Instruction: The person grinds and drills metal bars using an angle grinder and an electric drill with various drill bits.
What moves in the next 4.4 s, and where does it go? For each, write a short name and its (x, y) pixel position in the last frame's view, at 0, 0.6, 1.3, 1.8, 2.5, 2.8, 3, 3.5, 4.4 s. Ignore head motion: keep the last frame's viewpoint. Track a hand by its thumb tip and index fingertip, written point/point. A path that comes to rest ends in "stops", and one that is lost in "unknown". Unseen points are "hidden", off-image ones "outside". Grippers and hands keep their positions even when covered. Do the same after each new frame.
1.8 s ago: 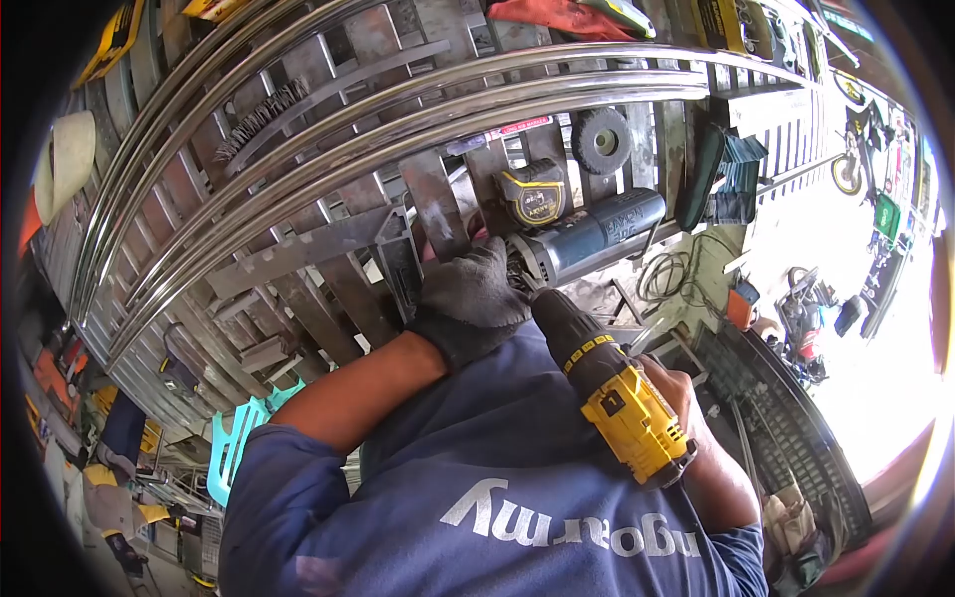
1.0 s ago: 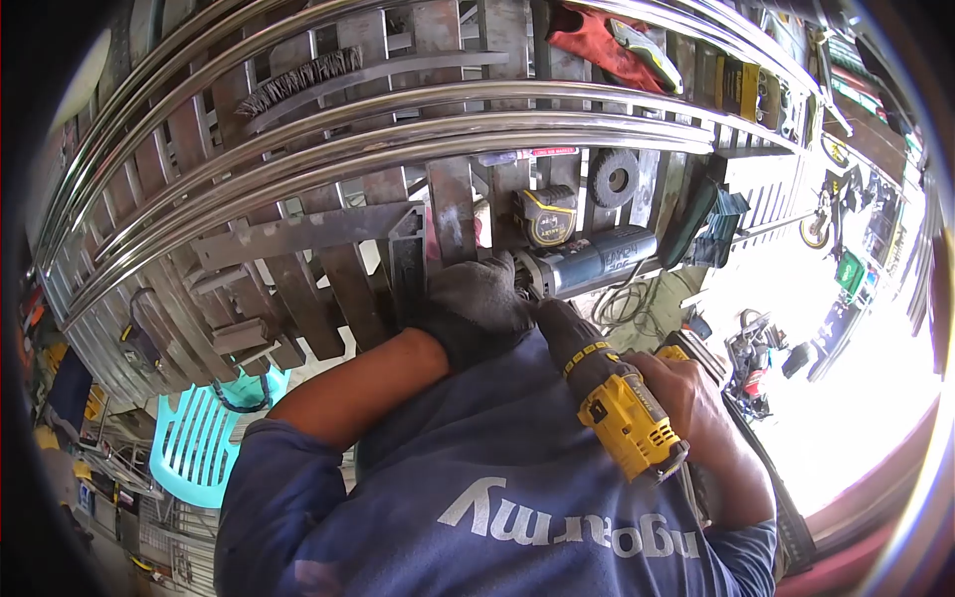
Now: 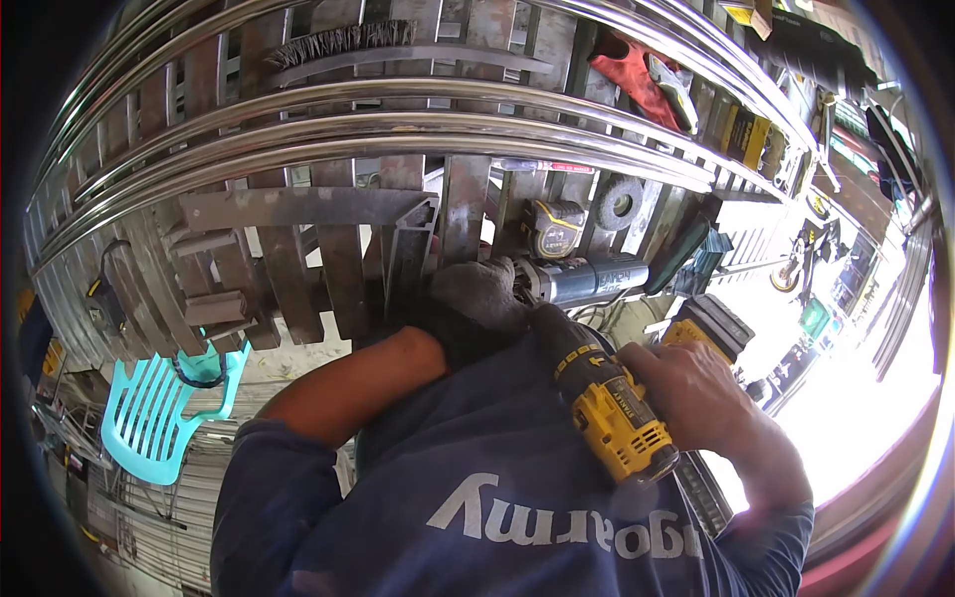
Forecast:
yellow and black cordless drill: (609, 406) (617, 401) (628, 402) (607, 414) (597, 424) (602, 426) (600, 423) (575, 427) (574, 433)
left hand: (543, 307)/(516, 287) (544, 313)/(515, 289) (540, 303)/(501, 269) (537, 309)/(501, 269) (536, 314)/(502, 269) (535, 312)/(500, 270) (530, 313)/(498, 270) (535, 315)/(506, 268) (535, 312)/(509, 272)
right hand: (637, 404)/(629, 364) (607, 432)/(614, 378) (606, 435)/(614, 387) (583, 449)/(594, 404) (574, 453)/(588, 404) (577, 454)/(589, 398) (575, 454)/(589, 402) (556, 440)/(577, 404) (564, 433)/(576, 405)

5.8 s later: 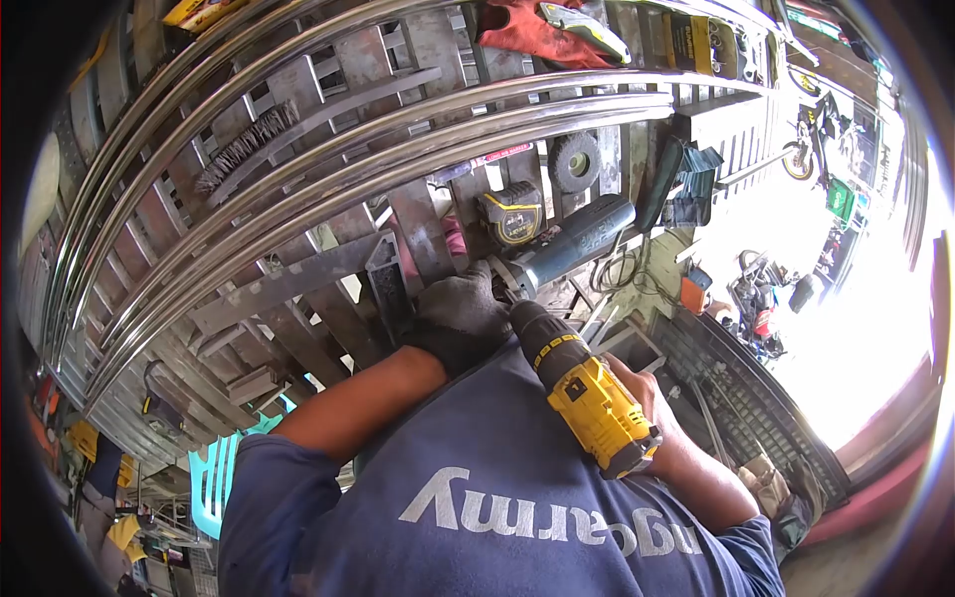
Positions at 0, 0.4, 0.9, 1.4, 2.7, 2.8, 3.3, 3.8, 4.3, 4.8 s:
yellow and black cordless drill: (589, 397) (590, 397) (593, 398) (593, 399) (746, 323) (764, 282) (740, 147) (760, 173) (756, 180) (756, 180)
blue angle grinder body: (571, 245) (572, 244) (573, 243) (573, 243) (605, 263) (608, 263) (597, 264) (592, 278) (575, 295) (556, 312)
round metal grinder spindle and gear assembly: hidden hidden hidden hidden hidden hidden (526, 311) (515, 325) (508, 336) (501, 333)
left hand: (516, 302)/(481, 282) (516, 302)/(481, 283) (518, 305)/(484, 281) (518, 296)/(483, 281) (517, 287)/(505, 291) (519, 291)/(507, 294) (515, 305)/(506, 288) (507, 322)/(487, 278) (512, 324)/(494, 287) (507, 323)/(493, 299)
right hand: (573, 424)/(585, 379) (578, 420)/(583, 387) (573, 427)/(588, 386) (573, 428)/(585, 384) (736, 338)/(749, 316) (754, 300)/(768, 274) (736, 162)/(746, 143) (748, 167)/(766, 150) (518, 294)/(505, 278) (507, 263)/(500, 259)

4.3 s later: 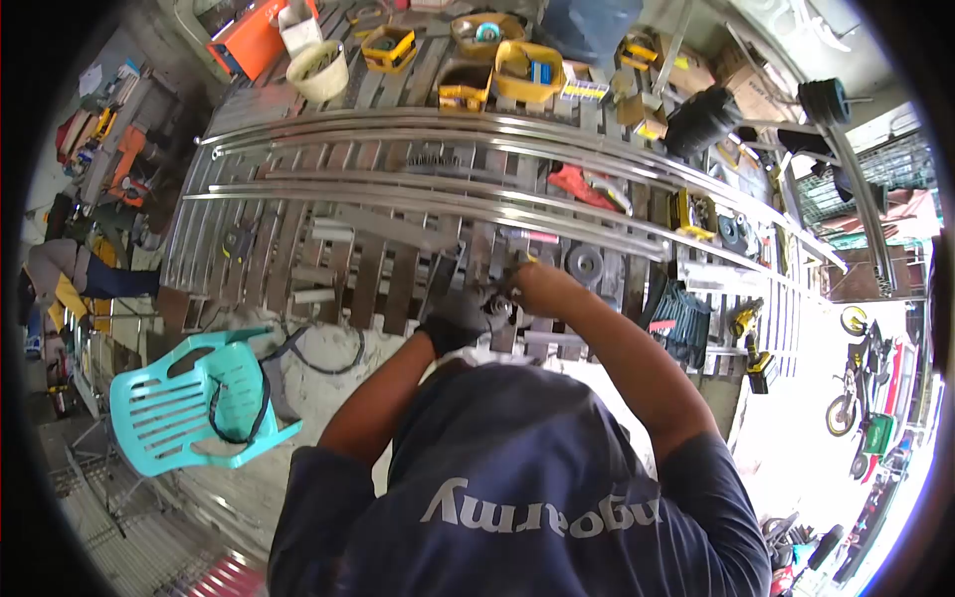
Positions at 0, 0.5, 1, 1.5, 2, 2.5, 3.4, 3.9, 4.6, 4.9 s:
left hand: (506, 313)/(505, 291) (503, 307)/(501, 299) (504, 310)/(500, 306) (505, 307)/(501, 301) (504, 313)/(501, 299) (505, 315)/(506, 301) (504, 318)/(503, 301) (483, 245)/(517, 242) (566, 281)/(601, 293) (565, 304)/(597, 297)
right hand: (518, 303)/(514, 292) (520, 290)/(517, 287) (527, 304)/(521, 300) (518, 299)/(514, 294) (518, 301)/(511, 295) (520, 295)/(511, 293) (522, 296)/(513, 292) (572, 271)/(564, 267) (691, 330)/(685, 334) (704, 329)/(697, 327)

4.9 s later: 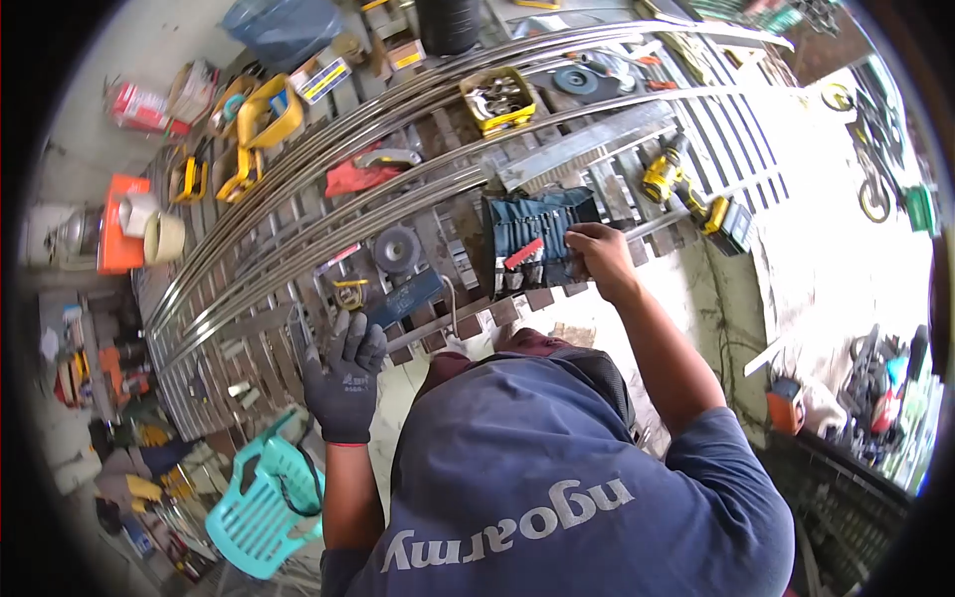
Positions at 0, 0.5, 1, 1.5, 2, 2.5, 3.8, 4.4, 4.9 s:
round metal grinder spindle and gear assembly: (329, 348) (329, 348) (329, 347) (333, 346) (337, 345) (330, 346) (270, 375) (291, 384) (302, 386)
left hand: (307, 351)/(346, 316) (320, 410)/(309, 391) (346, 362)/(311, 331) (343, 357)/(328, 327) (344, 356)/(330, 327) (336, 354)/(323, 326) (248, 388)/(272, 359) (270, 394)/(295, 368) (289, 394)/(310, 376)
right hand: (568, 233)/(566, 231) (501, 256)/(501, 247) (387, 342)/(365, 304) (370, 329)/(350, 308) (371, 331)/(353, 311) (368, 331)/(354, 311) (371, 330)/(350, 307) (384, 336)/(355, 304) (399, 343)/(372, 307)

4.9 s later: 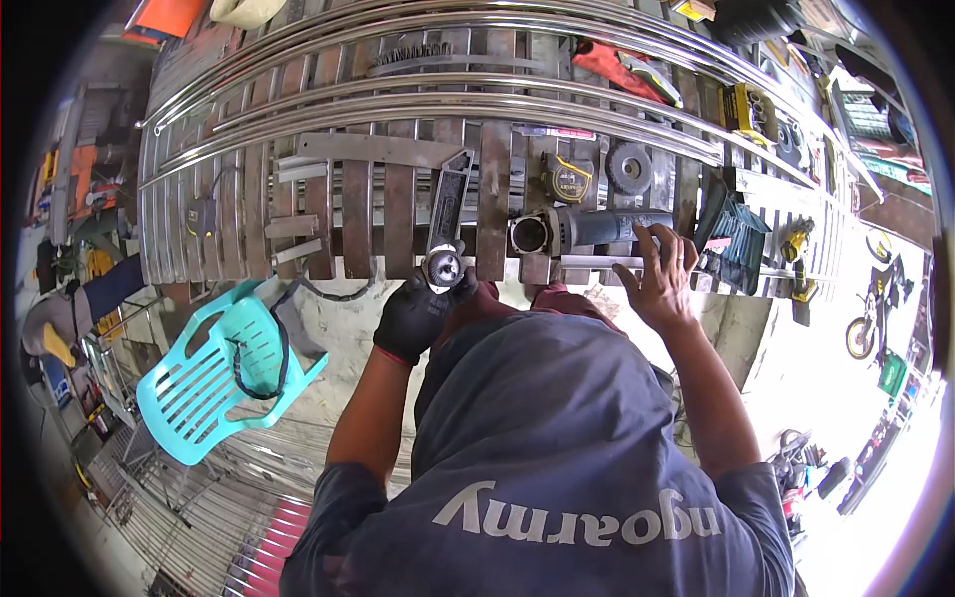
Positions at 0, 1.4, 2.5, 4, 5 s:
round metal grinder spindle and gear assembly: (443, 267) (419, 258) (417, 248) hidden (421, 209)
left hand: (432, 275)/(457, 256) (396, 252)/(431, 232) (412, 264)/(415, 230) (433, 215)/(426, 189) (399, 368)/(349, 329)
right hand: (619, 270)/(637, 224) (636, 293)/(664, 257) (639, 298)/(666, 264) (627, 310)/(656, 277) (615, 294)/(621, 269)

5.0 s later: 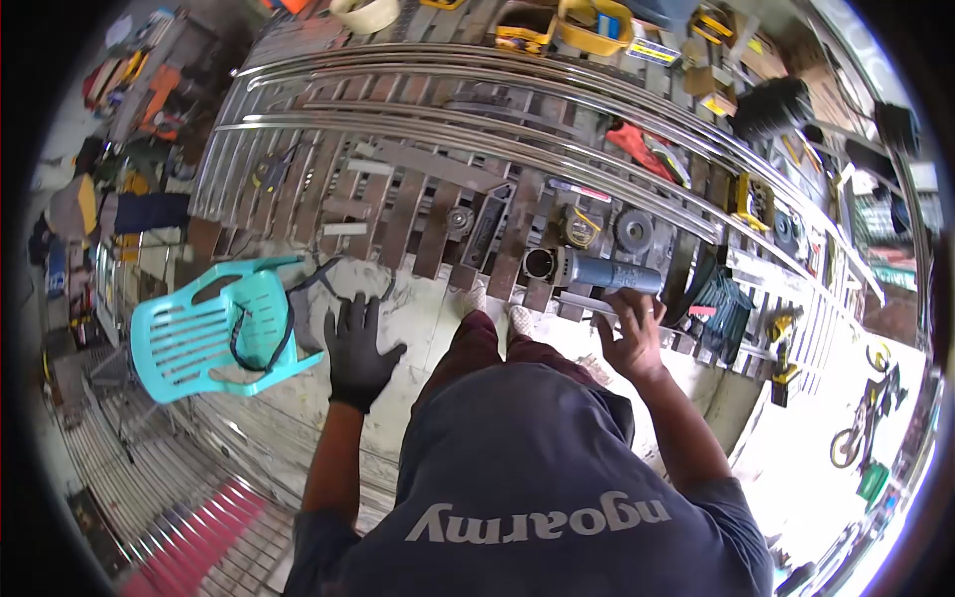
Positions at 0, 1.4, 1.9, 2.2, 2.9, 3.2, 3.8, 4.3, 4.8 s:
left hand: (402, 347)/(372, 299) (314, 514)/(321, 512) (255, 518)/(261, 514) (232, 509)/(238, 510) (131, 422)/(135, 422) (139, 431)/(145, 434) (123, 401)/(128, 402) (101, 396)/(104, 395) (93, 393)/(96, 392)
right hand: (600, 321)/(607, 295) (202, 455)/(195, 455) (154, 419)/(147, 413) (154, 392)/(154, 383) (104, 370)/(105, 365) (87, 364)/(88, 360) (73, 367)/(71, 364) (49, 367)/(49, 363) (48, 373)/(46, 365)

